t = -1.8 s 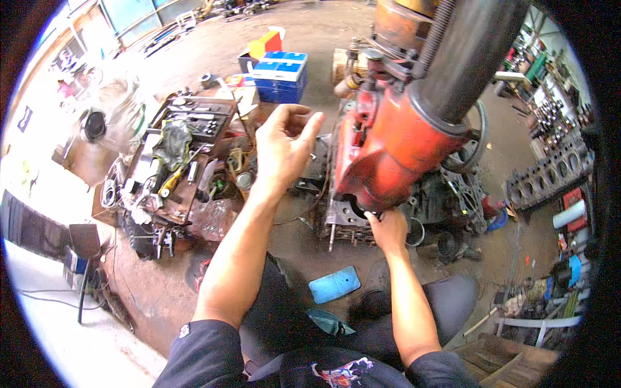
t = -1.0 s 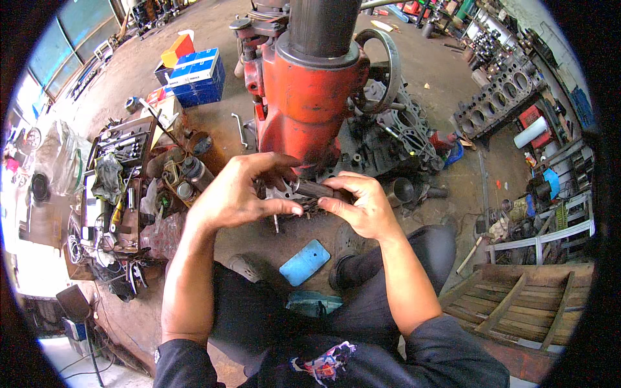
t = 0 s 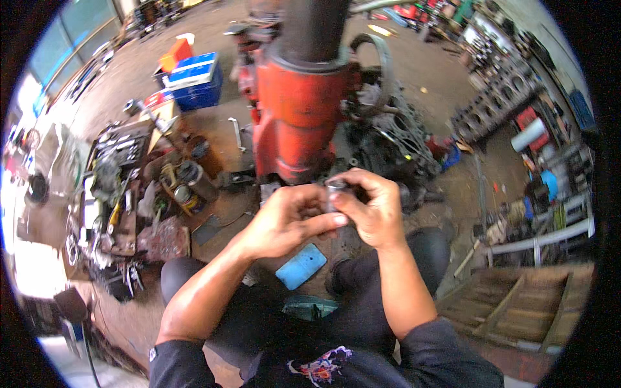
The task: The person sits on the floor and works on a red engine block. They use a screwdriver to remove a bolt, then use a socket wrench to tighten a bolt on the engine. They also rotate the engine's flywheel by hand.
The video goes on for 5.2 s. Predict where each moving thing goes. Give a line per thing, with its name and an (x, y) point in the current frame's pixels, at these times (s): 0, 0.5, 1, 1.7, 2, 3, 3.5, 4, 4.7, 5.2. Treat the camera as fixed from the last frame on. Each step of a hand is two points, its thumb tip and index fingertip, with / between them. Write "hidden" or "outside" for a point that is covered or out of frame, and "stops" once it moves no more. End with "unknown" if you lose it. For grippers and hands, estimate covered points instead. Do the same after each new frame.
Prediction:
cylindrical steel cutter holder: (336, 192) (337, 195) (331, 208) (347, 204) (350, 205) (353, 213) stops
left hand: (343, 221)/(340, 211) (339, 218)/(336, 198) (335, 214)/(338, 191) (354, 240)/(350, 233) (354, 244)/(351, 235) (346, 227)/(344, 201) (346, 226)/(341, 199) (347, 225)/(342, 202) (350, 226)/(342, 204) (354, 231)/(347, 205)
right hand: (330, 199)/(332, 187) (333, 216)/(335, 185) (328, 226)/(332, 189) (339, 218)/(351, 195) (341, 223)/(353, 198) (368, 207)/(358, 203) (367, 205)/(362, 201) (366, 204)/(363, 201) (369, 199)/(364, 200) (373, 195)/(367, 198)

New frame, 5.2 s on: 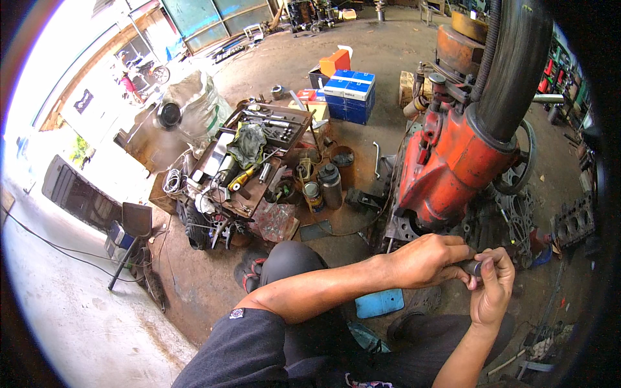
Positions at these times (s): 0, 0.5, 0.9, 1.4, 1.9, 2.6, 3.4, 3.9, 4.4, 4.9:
cylindrical steel cutter holder: (471, 268) (470, 267) (469, 266) (470, 266) (475, 263) hidden hidden hidden hidden (359, 202)
micrometer with dark frame: (270, 122) (270, 122) (270, 122) (270, 122) (270, 122) (270, 122) (270, 122) (273, 122) (279, 114) (404, 220)
left hand: (461, 284)/(465, 260) (461, 283)/(465, 259) (459, 282)/(462, 259) (459, 282)/(460, 260) (466, 280)/(464, 258) (291, 111)/(283, 117) (272, 115)/(260, 119) (268, 122)/(256, 120) (267, 108)/(262, 110) (372, 203)/(365, 199)
right hand: (490, 259)/(483, 261) (489, 257)/(483, 261) (489, 256)/(484, 260) (489, 257)/(482, 260) (500, 261)/(488, 258) (498, 326)/(510, 316) (494, 312)/(506, 307) (491, 309)/(503, 304) (504, 303)/(506, 302) (358, 262)/(367, 220)

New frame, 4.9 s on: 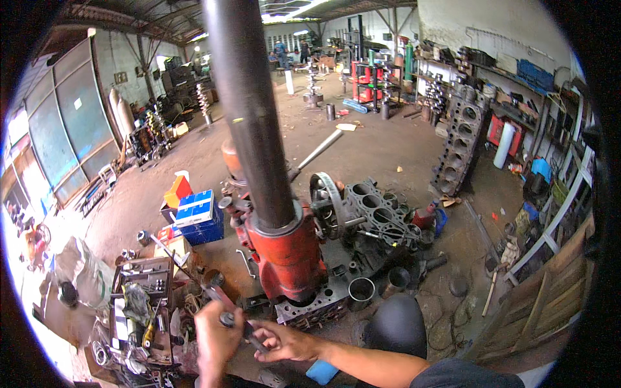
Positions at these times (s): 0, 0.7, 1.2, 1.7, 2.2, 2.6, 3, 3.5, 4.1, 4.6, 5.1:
cylindrical steel cutter holder: (227, 318) (267, 309) (268, 312) (271, 307) (276, 308) (275, 308) (276, 308) (278, 310) (280, 308) (279, 307) (196, 300)
micrometer with dark frame: (241, 324) (293, 325) (293, 325) (295, 321) (295, 318) (295, 318) (297, 318) (295, 320) (298, 319) (287, 332) (193, 337)
left hand: (237, 313)/(230, 314) (278, 311)/(276, 313) (277, 316)/(272, 310) (276, 313)/(270, 308) (284, 315)/(273, 311) (282, 314)/(271, 311) (283, 315)/(273, 312) (285, 314)/(274, 312) (287, 314)/(275, 313) (275, 309)/(272, 289) (179, 303)/(189, 282)
right hand: (259, 357)/(247, 324) (275, 348)/(284, 350) (274, 345)/(284, 345) (277, 342)/(281, 334) (276, 340)/(285, 324) (276, 341)/(284, 327) (276, 341)/(284, 327) (277, 343)/(284, 330) (281, 344)/(284, 334) (303, 349)/(288, 361) (279, 383)/(279, 371)

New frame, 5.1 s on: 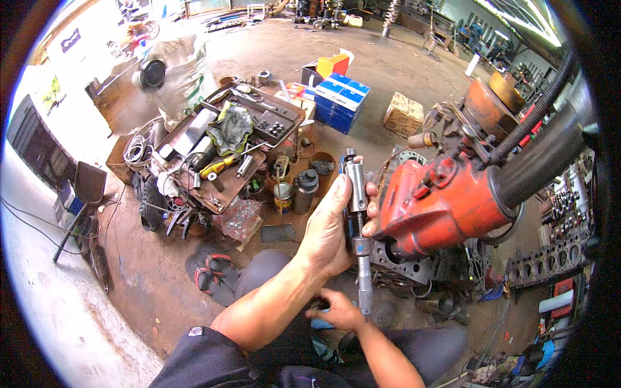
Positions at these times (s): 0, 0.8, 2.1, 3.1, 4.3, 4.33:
cylindrical steel cutter holder: (356, 186) (280, 163) (283, 171) (329, 172) (373, 190) (373, 186)
micrometer with dark frame: (360, 242) (297, 214) (299, 226) (344, 233) (376, 240) (376, 237)
small hex key: hidden hidden hidden (363, 250) (379, 309) (379, 306)
left hand: (336, 174)/(360, 161) (257, 160)/(295, 135) (258, 160)/(288, 143) (310, 163)/(336, 146) (357, 179)/(375, 166) (357, 178)/(375, 166)
right hand: (306, 309)/(310, 295) (246, 158)/(245, 159) (244, 164)/(242, 160) (369, 265)/(363, 278) (396, 281)/(374, 294) (396, 280)/(373, 294)

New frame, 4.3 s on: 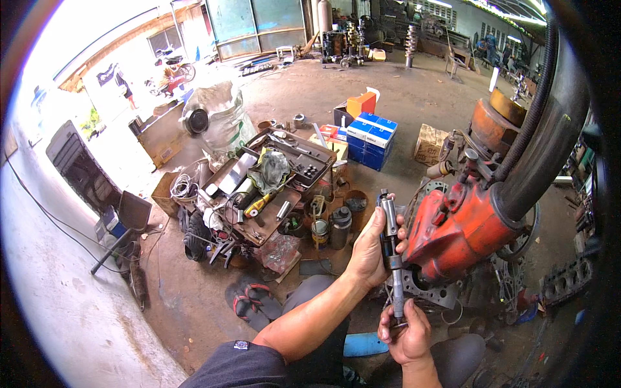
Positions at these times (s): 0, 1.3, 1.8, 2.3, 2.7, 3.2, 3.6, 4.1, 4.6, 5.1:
small hex key: (398, 325) (389, 299) (389, 299) (390, 298) (390, 298) (389, 299) (390, 298) (391, 297) (390, 301) hidden
right hand: (414, 300)/(393, 314) (401, 303)/(393, 312) (407, 302)/(388, 311) (410, 301)/(393, 310) (410, 301)/(395, 310) (404, 300)/(393, 307) (402, 300)/(394, 305) (402, 301)/(395, 306) (399, 302)/(393, 308) (395, 306)/(392, 308)

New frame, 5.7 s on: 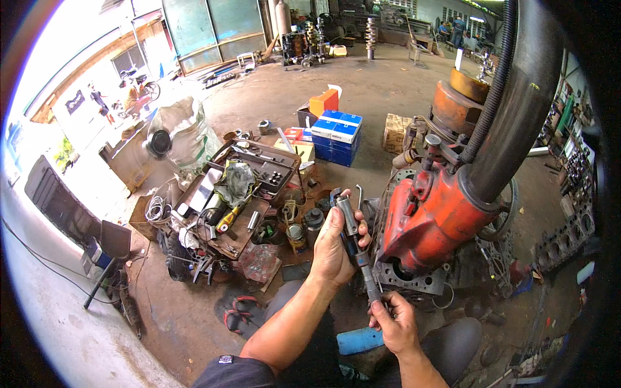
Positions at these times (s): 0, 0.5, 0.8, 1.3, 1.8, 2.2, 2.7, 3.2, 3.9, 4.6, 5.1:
small hex key: hidden (385, 308) (386, 307) (384, 303) (380, 294) (379, 292) (376, 291) hidden hidden hidden hidden

